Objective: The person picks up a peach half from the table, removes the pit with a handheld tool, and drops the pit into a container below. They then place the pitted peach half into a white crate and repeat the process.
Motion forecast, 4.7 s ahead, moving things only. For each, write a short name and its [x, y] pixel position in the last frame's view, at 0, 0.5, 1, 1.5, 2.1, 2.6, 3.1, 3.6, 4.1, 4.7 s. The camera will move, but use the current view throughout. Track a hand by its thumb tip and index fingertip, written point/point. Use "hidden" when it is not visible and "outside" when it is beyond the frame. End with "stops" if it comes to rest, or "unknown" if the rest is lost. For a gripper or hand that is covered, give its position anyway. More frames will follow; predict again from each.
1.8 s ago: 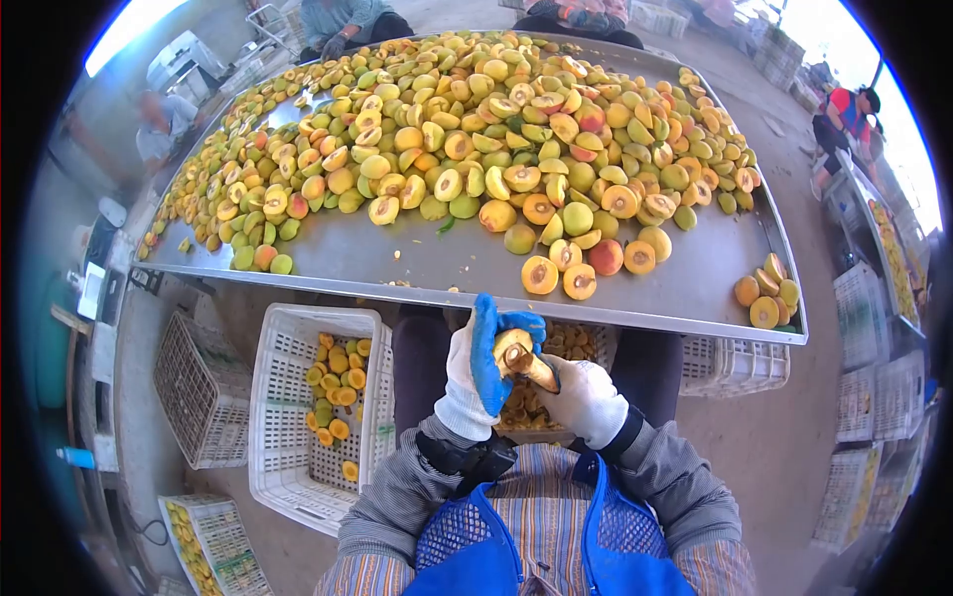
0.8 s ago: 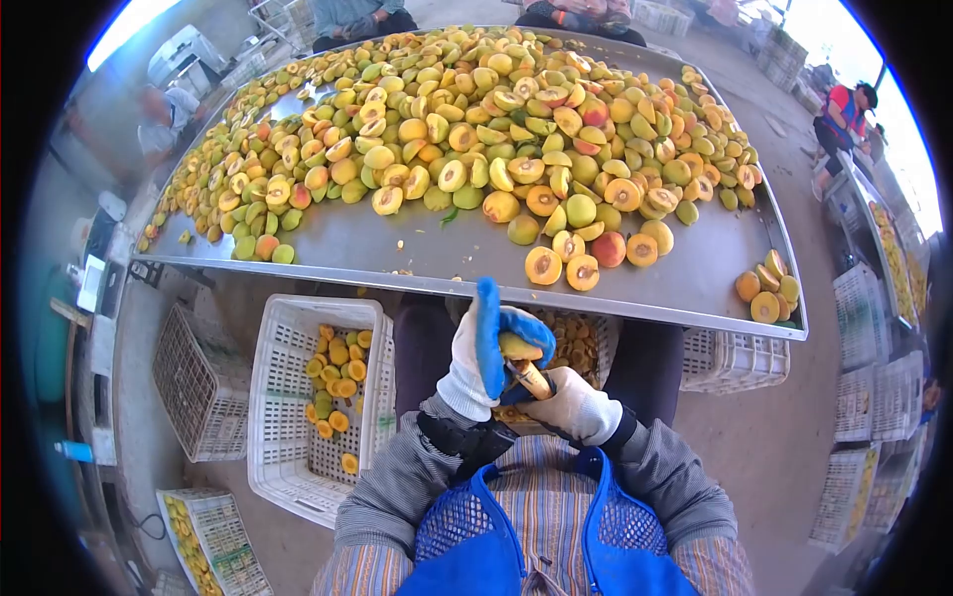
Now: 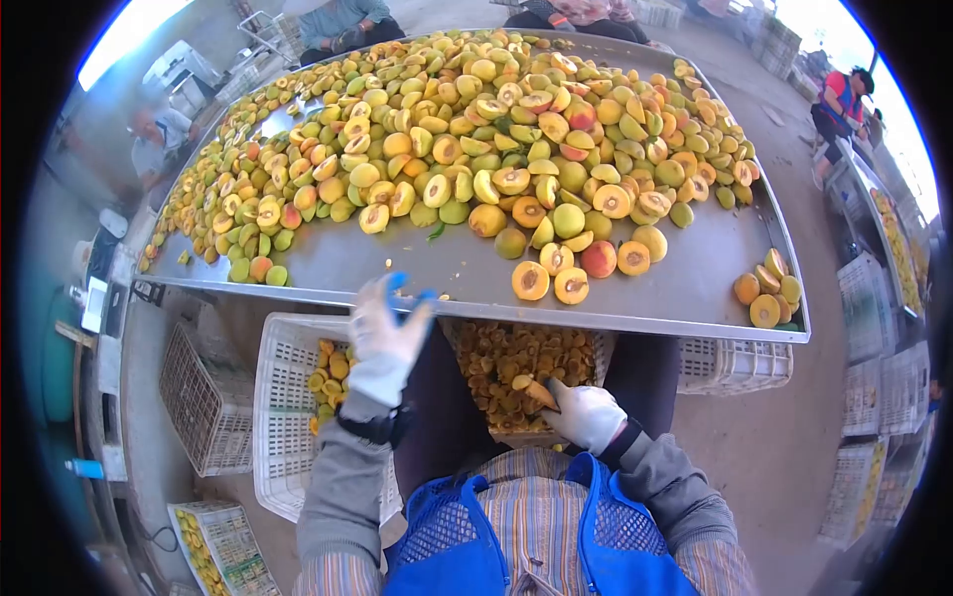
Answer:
wooden-handled pitting tool: [539, 393] [554, 374] [537, 382] [543, 371] [522, 390] [525, 411] [522, 399] [521, 417] [545, 403] [546, 393]
yellow peach half: [530, 280] [514, 271] [463, 346] [474, 361] [500, 376] [504, 390] [492, 380] [508, 398] [355, 356] hidden
left hand: [431, 303]/[401, 277] [527, 277]/[524, 252] [429, 305]/[473, 311] [438, 321]/[481, 331] [460, 327]/[511, 345] [483, 333]/[523, 374] [437, 328]/[511, 350] [517, 345]/[524, 393] [368, 343]/[355, 338] [510, 267]/[502, 246]
right hand: [541, 417]/[552, 394] [554, 396]/[567, 363] [548, 399]/[557, 380] [536, 395]/[544, 366] [521, 411]/[533, 380] [508, 436]/[516, 412] [509, 427]/[517, 420] [507, 444]/[514, 430] [539, 426]/[547, 405] [544, 412]/[552, 384]

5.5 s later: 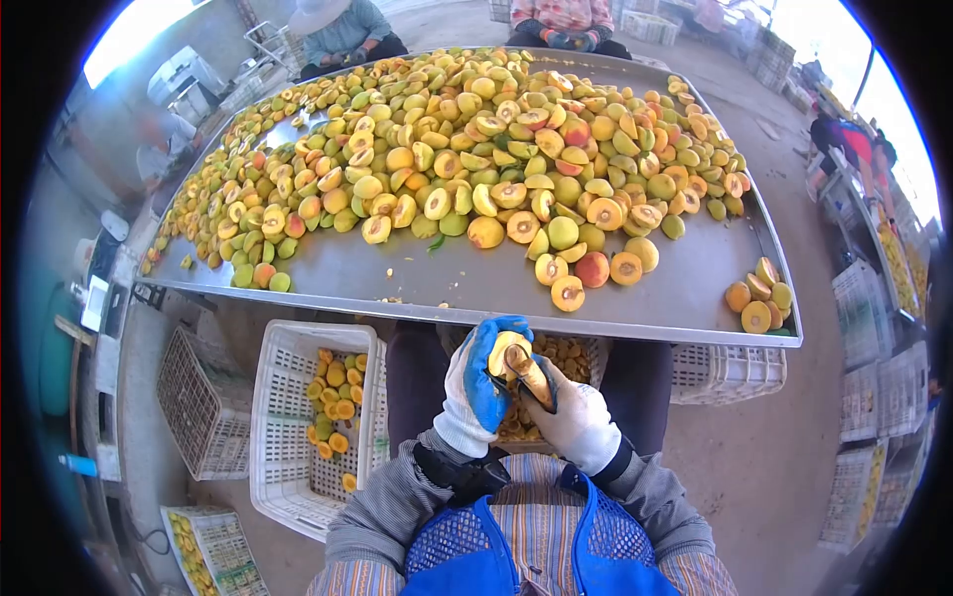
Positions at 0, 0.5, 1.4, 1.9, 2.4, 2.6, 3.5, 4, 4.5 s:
wooden-handled pitting tool: [530, 374] [532, 382] [529, 399] [526, 407] [559, 390] hidden hidden [568, 413] [624, 376]
greenish-yellow peach half: [508, 353] [513, 364] [517, 374] [506, 374] hidden hidden hidden hidden hidden
yellow peach half: [567, 294] [567, 294] [567, 294] [567, 294] [567, 294] [567, 294] [567, 294] [531, 303] [484, 316]
left hand: [523, 350]/[522, 331] [501, 341]/[524, 339] [491, 325]/[530, 355] [465, 320]/[511, 362] [424, 366]/[409, 358] [518, 434]/[513, 433] [504, 368]/[497, 360] [568, 297]/[570, 281] [456, 290]/[486, 299]
right hand: [525, 400]/[541, 360] [536, 404]/[541, 370] [526, 427]/[527, 407] [516, 445]/[512, 431] [563, 402]/[573, 395] [548, 425]/[554, 423] [541, 368]/[541, 368] [571, 430]/[582, 409] [601, 394]/[610, 367]

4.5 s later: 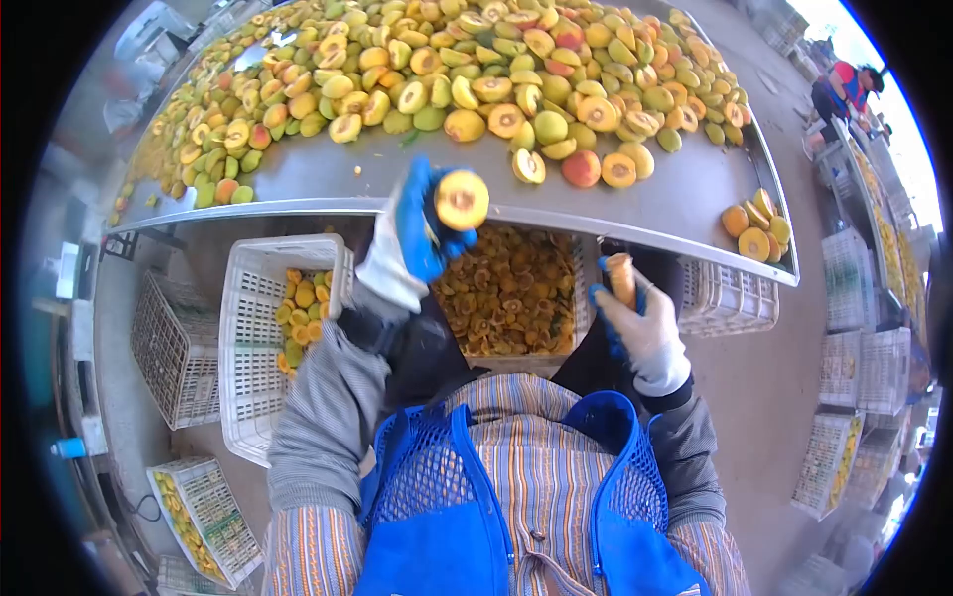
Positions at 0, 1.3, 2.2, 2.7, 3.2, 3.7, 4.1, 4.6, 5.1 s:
wooden-handled pitting tool: [621, 277] [534, 285] [518, 304] [526, 305] [528, 307] [532, 255] [528, 260] [525, 275] [526, 270]
yellow peach half: [460, 200] [508, 257] [504, 267] hidden hidden hidden hidden hidden hidden
yellow peach half: [527, 165] [527, 165] [527, 165] [527, 165] [517, 181] [504, 204] [510, 226] [513, 238] [509, 241]
left hand: [428, 170]/[463, 182] [485, 230]/[517, 223] [476, 204]/[527, 257] [344, 231]/[337, 225] [522, 175]/[515, 155] [475, 175]/[499, 179] [482, 196]/[508, 191] [469, 193]/[530, 212] [455, 198]/[523, 214]
right hand: [596, 294]/[604, 267] [525, 308]/[547, 267] [512, 324]/[513, 311] [518, 334]/[522, 323] [522, 324]/[531, 302] [522, 274]/[538, 242] [519, 284]/[536, 252] [515, 300]/[524, 275] [519, 292]/[531, 286]

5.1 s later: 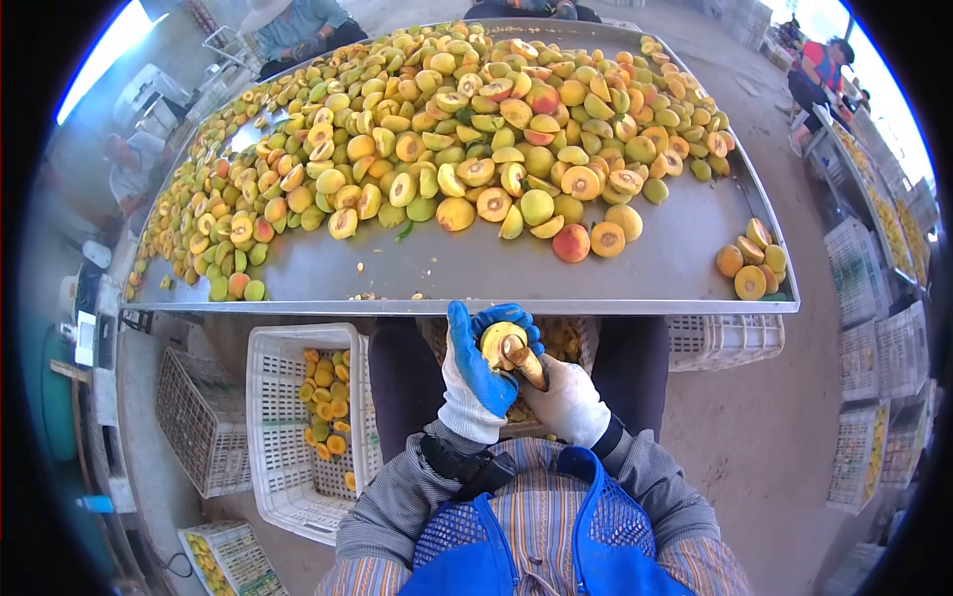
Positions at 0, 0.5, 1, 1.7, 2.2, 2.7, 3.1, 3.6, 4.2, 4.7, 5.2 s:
wooden-handled pitting tool: [524, 361] [529, 367] [522, 378] [501, 404] [571, 368] [688, 178] [643, 193] [573, 218] [640, 278] [525, 360] [518, 361]
yellow peach half: [502, 344] [510, 350] [510, 356] [485, 377] hidden hidden hidden hidden hidden hidden hidden
large yellow peach half: hidden hidden hidden hidden hidden hidden hidden hidden [493, 246] [463, 335] [484, 351]
left hand: [449, 310]/[513, 317] [470, 315]/[524, 326] [474, 310]/[520, 335] [451, 312]/[488, 373] [327, 388]/[320, 398] [411, 223]/[395, 190] [433, 207]/[406, 173] [591, 310]/[575, 270] [501, 233]/[504, 243] [415, 306]/[468, 297] [437, 330]/[490, 315]
right hand: [519, 383]/[530, 374] [518, 386]/[520, 379] [508, 398]/[514, 394] [484, 439]/[469, 415] [576, 390]/[579, 361] [685, 190]/[693, 185] [660, 178]/[664, 172] [576, 233]/[581, 223] [617, 295]/[624, 263] [516, 381]/[529, 337] [510, 392]/[517, 355]

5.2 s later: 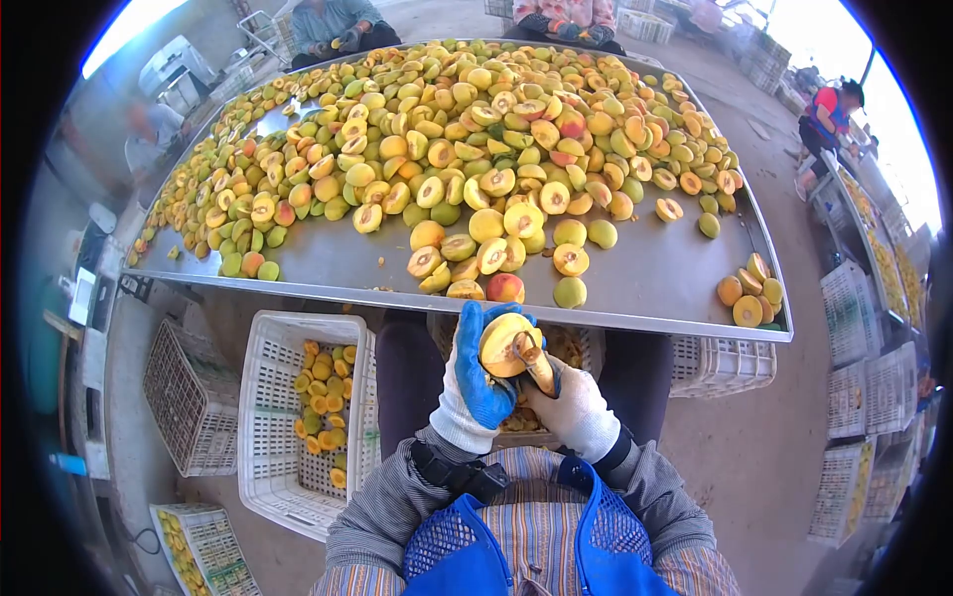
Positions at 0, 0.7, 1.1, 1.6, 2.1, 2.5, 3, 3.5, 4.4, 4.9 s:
wooden-handled pitting tool: [535, 361] [540, 368] [528, 375] [535, 363] [533, 388] [526, 397] [525, 400] [533, 392] [527, 371] [524, 386]
large yellow peach half: [508, 344] [516, 357] [513, 358] [503, 351] [520, 360] [522, 365] [456, 354] hidden hidden hidden
yellow peach half: [465, 292] [465, 292] [465, 292] [465, 292] [465, 292] [465, 292] [465, 292] [473, 306] [495, 345] [508, 370]
left hand: [467, 319]/[515, 312] [511, 356]/[514, 325] [517, 356]/[513, 329] [478, 329]/[502, 318] [502, 333]/[513, 323] [511, 333]/[531, 341] [430, 322]/[457, 321] [504, 294]/[454, 280] [497, 323]/[511, 319] [489, 332]/[524, 343]
right hand: [525, 388]/[533, 355] [539, 386]/[537, 371] [514, 405]/[514, 392] [530, 384]/[534, 365] [522, 412]/[524, 412] [507, 432]/[506, 417] [518, 429]/[520, 411] [538, 406]/[546, 385] [520, 394]/[527, 359] [523, 407]/[525, 375]

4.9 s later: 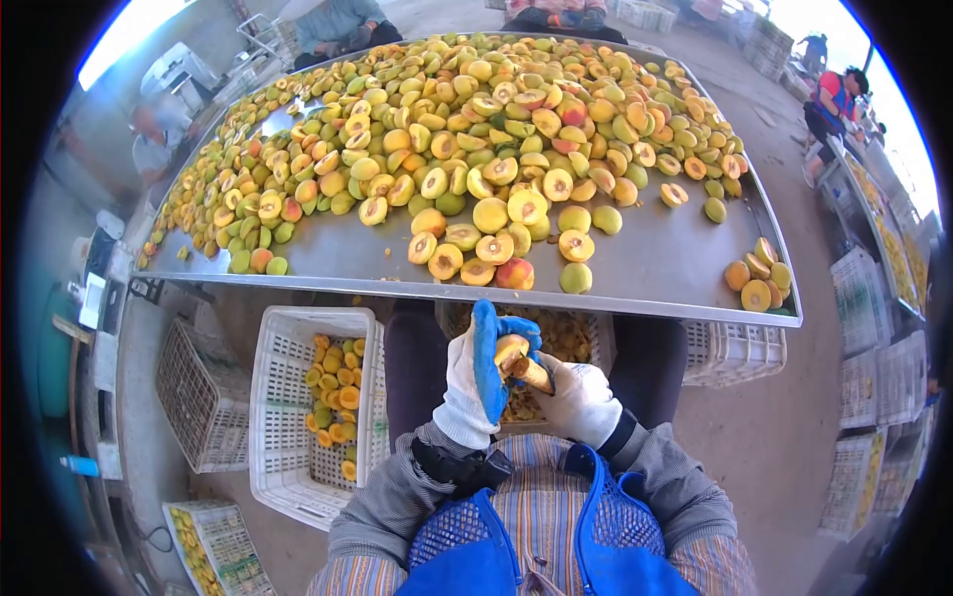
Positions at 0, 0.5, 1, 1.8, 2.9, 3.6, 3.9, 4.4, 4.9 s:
wooden-handled pitting tool: [529, 371] [527, 389] [537, 397] [538, 387] [550, 358] [544, 392] [533, 412] [541, 387] [538, 346]
yellow peach half: [509, 352] [512, 366] [428, 350] hidden hidden hidden hidden hidden hidden
red-skinned peach half: [514, 274] [514, 274] [514, 274] [497, 257] [531, 339] [540, 368] [527, 387] hidden hidden
left hand: [490, 314]/[526, 327] [507, 318]/[538, 360] [429, 316]/[438, 342] [504, 243]/[501, 235] [528, 321]/[532, 305] [543, 318]/[558, 353] [522, 338]/[544, 381] [480, 280]/[444, 274] [428, 246]/[488, 255]
right hand: [528, 392]/[530, 361] [517, 421]/[521, 410] [539, 420]/[545, 410] [546, 406]/[549, 384] [544, 375]/[545, 357] [525, 408]/[527, 407] [515, 434]/[501, 411] [550, 405]/[562, 385] [528, 367]/[541, 325]

